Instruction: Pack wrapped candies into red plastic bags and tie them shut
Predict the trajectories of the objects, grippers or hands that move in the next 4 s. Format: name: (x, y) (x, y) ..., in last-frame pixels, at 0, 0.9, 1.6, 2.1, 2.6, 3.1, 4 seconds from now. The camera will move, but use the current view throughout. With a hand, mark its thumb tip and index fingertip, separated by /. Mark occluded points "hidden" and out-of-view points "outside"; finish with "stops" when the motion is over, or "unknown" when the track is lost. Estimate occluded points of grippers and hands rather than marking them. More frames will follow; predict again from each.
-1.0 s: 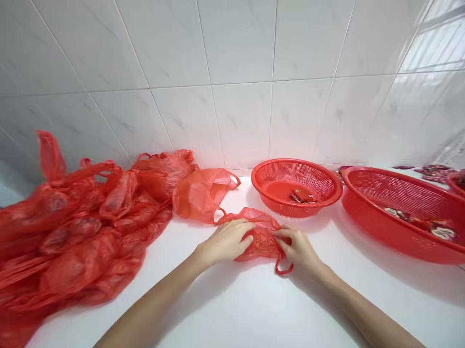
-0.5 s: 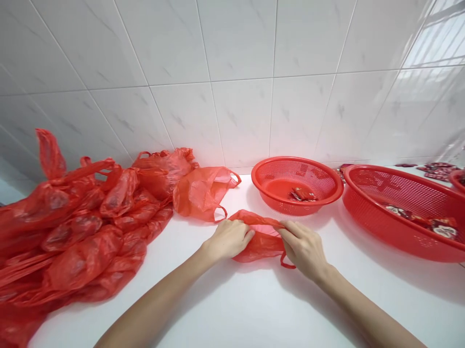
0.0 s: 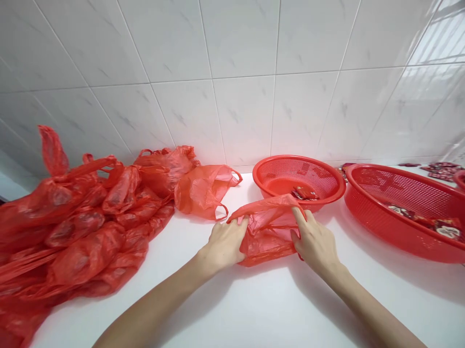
red plastic colander: (299, 182) (299, 182) (295, 180) (289, 165) (287, 153) (285, 150) (325, 110)
round cartoon-printed candy packet: hidden hidden (309, 198) (306, 183) (298, 180) (270, 207) hidden
red and gold candy packet: hidden hidden (298, 191) (291, 177) (275, 187) (274, 202) (273, 231)
small dark red wrapped candy: hidden hidden (283, 200) (278, 194) (273, 187) (267, 179) (246, 226)
left hand: (236, 253)/(247, 226) (231, 245)/(256, 221) (238, 253)/(257, 215) (240, 231)/(251, 212) (236, 229)/(251, 212) (234, 229)/(253, 212) (241, 223)/(255, 203)
right hand: (298, 229)/(289, 210) (307, 229)/(293, 215) (302, 204)/(301, 209) (302, 208)/(303, 213) (303, 211)/(310, 223) (306, 212)/(307, 221) (316, 205)/(314, 212)

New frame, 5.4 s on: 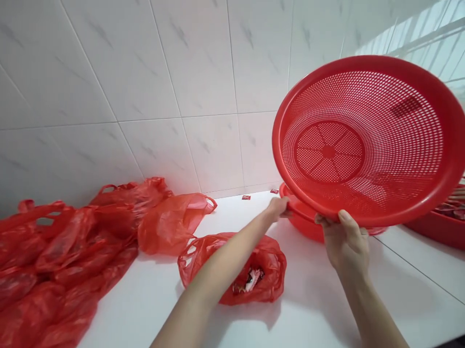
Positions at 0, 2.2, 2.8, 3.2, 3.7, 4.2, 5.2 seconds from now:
red plastic bag: (236, 269) (234, 272) stops
red plastic colander: (360, 145) (340, 217) stops
red plastic colander: (327, 220) (259, 207) stops
right hand: (339, 209)/(336, 212) (247, 285)/(243, 252) (236, 280)/(234, 259) (234, 281)/(232, 261) (237, 274)/(233, 259) (242, 292)/(233, 249) (257, 274)/(250, 262)

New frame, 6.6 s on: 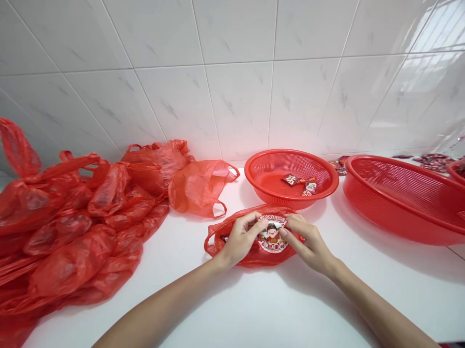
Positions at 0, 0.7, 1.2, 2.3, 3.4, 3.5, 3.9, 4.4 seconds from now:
round cartoon-printed candy packet: (273, 235) (274, 246) (275, 243) (277, 247) stops
left hand: (270, 219)/(265, 230) (273, 227)/(264, 239) (271, 227)/(265, 240) (273, 233)/(274, 240) (272, 230)/(270, 240) (272, 232)/(270, 240) (274, 236)/(273, 240) (276, 236)/(273, 240)
right hand: (281, 229)/(286, 242) (281, 227)/(282, 234) (281, 228)/(281, 232) (277, 232)/(281, 238) (280, 237)/(283, 242) stops

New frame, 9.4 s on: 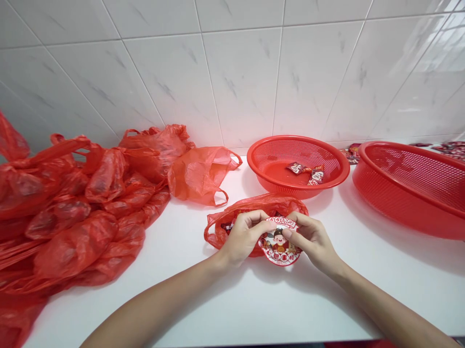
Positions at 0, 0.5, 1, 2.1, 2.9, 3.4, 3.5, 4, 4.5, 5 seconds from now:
round cartoon-printed candy packet: (280, 242) (280, 242) (280, 242) (279, 243) (278, 245) (278, 240) (278, 238) (278, 237) (277, 233) (270, 217)
left hand: (279, 223)/(271, 232) (280, 222)/(270, 232) (279, 222)/(270, 232) (277, 220)/(266, 233) (278, 222)/(263, 235) (274, 216)/(267, 229) (274, 215)/(267, 228) (274, 215)/(267, 228) (273, 209)/(267, 222) (264, 198)/(262, 204)
right hand: (282, 229)/(284, 235) (282, 229)/(284, 236) (282, 230)/(284, 236) (281, 232)/(283, 237) (279, 234)/(281, 242) (285, 227)/(288, 235) (287, 225)/(289, 231) (288, 222)/(290, 231) (288, 222)/(289, 230) (281, 223)/(281, 232)

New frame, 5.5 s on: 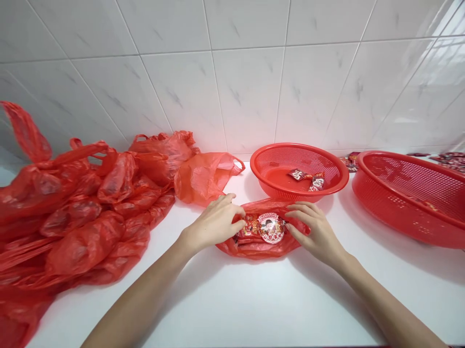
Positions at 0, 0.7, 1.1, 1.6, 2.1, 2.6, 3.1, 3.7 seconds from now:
red plastic bag: (260, 231) (257, 232) (256, 232) (255, 232) (253, 227) (255, 213) (255, 234) (240, 219)
small dark red wrapped candy: hidden (230, 236) (230, 236) (230, 236) (230, 236) (224, 227) (234, 245) hidden
left hand: (243, 222)/(240, 228) (214, 240)/(214, 234) (228, 240)/(226, 238) (228, 228)/(224, 226) (215, 228)/(226, 218) (213, 169)/(215, 159) (270, 185)/(272, 163) (239, 149)/(238, 143)
right hand: (287, 223)/(283, 218) (291, 225)/(281, 209) (289, 224)/(280, 214) (288, 226)/(279, 216) (295, 219)/(286, 212) (313, 180)/(307, 178) (273, 155)/(269, 155) (245, 180)/(243, 183)

